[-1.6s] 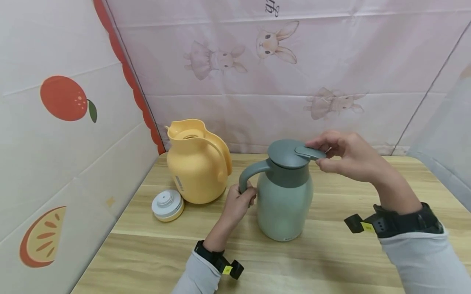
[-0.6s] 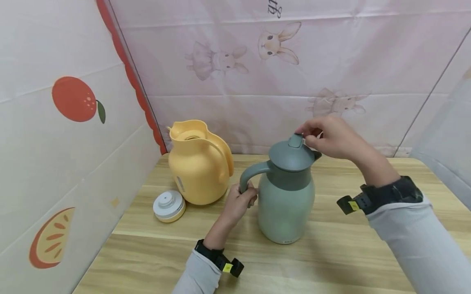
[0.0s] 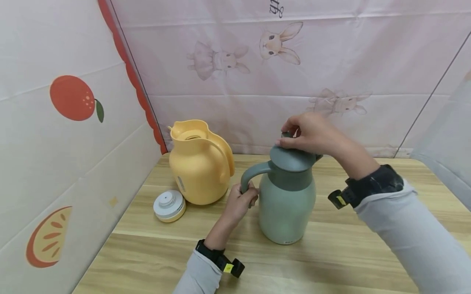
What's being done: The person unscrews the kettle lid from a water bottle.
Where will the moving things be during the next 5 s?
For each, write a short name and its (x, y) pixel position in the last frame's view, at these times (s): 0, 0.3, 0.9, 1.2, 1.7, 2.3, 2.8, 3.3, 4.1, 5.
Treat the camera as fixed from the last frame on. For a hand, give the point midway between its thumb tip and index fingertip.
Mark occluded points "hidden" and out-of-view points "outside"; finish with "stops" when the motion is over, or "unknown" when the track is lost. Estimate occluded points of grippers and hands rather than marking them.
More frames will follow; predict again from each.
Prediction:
right hand: (278, 138) (274, 136) (259, 153) (260, 155) (264, 165) (282, 170) (292, 172) (292, 169) (312, 167) (320, 160)

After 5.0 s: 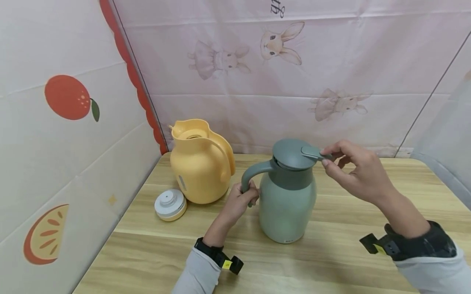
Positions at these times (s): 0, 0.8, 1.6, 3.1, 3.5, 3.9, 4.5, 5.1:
green kettle lid with white stopper: (295, 153) (295, 153) (295, 153) (290, 152) (295, 145) (295, 144) (312, 140) (338, 141)
right hand: (321, 159) (320, 157) (310, 156) (274, 158) (278, 151) (278, 148) (293, 144) (320, 145)

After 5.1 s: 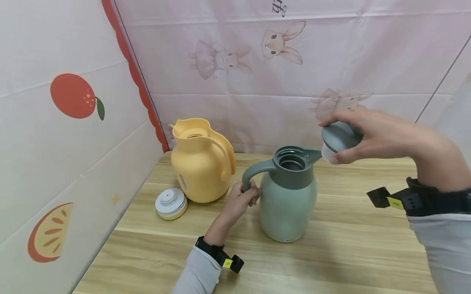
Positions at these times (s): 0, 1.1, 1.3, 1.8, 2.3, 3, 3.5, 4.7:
green kettle lid with white stopper: (341, 140) (345, 161) (345, 165) (343, 176) (342, 186) (339, 181) (342, 179) (344, 185)
right hand: (322, 144) (328, 164) (328, 167) (327, 178) (326, 186) (332, 184) (334, 179) (342, 185)

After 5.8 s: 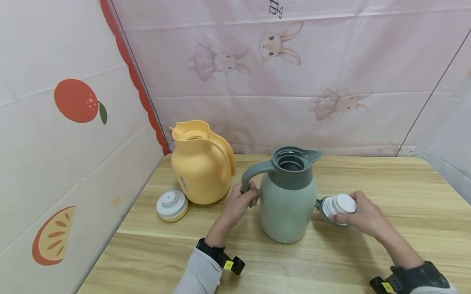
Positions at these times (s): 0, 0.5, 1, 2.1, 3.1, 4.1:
green thermos kettle: (288, 199) (288, 199) (288, 199) (288, 199) (290, 181) (291, 163)
green kettle lid with white stopper: (339, 208) (333, 216) (330, 220) (330, 220) (327, 203) (326, 183)
left hand: (252, 194) (253, 194) (253, 195) (251, 192) (254, 173) (260, 156)
right hand: (336, 208) (332, 216) (329, 220) (329, 218) (327, 200) (324, 184)

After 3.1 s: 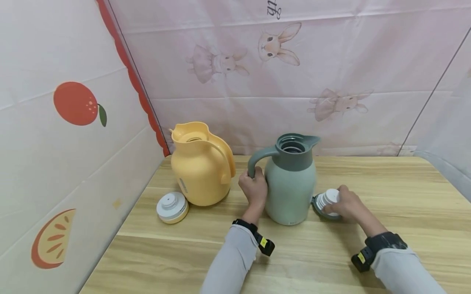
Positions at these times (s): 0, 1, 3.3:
green thermos kettle: (290, 181) (291, 164) (291, 157)
green kettle lid with white stopper: (327, 203) (326, 184) (325, 179)
left hand: (254, 174) (260, 157) (262, 152)
right hand: (327, 201) (325, 185) (322, 184)

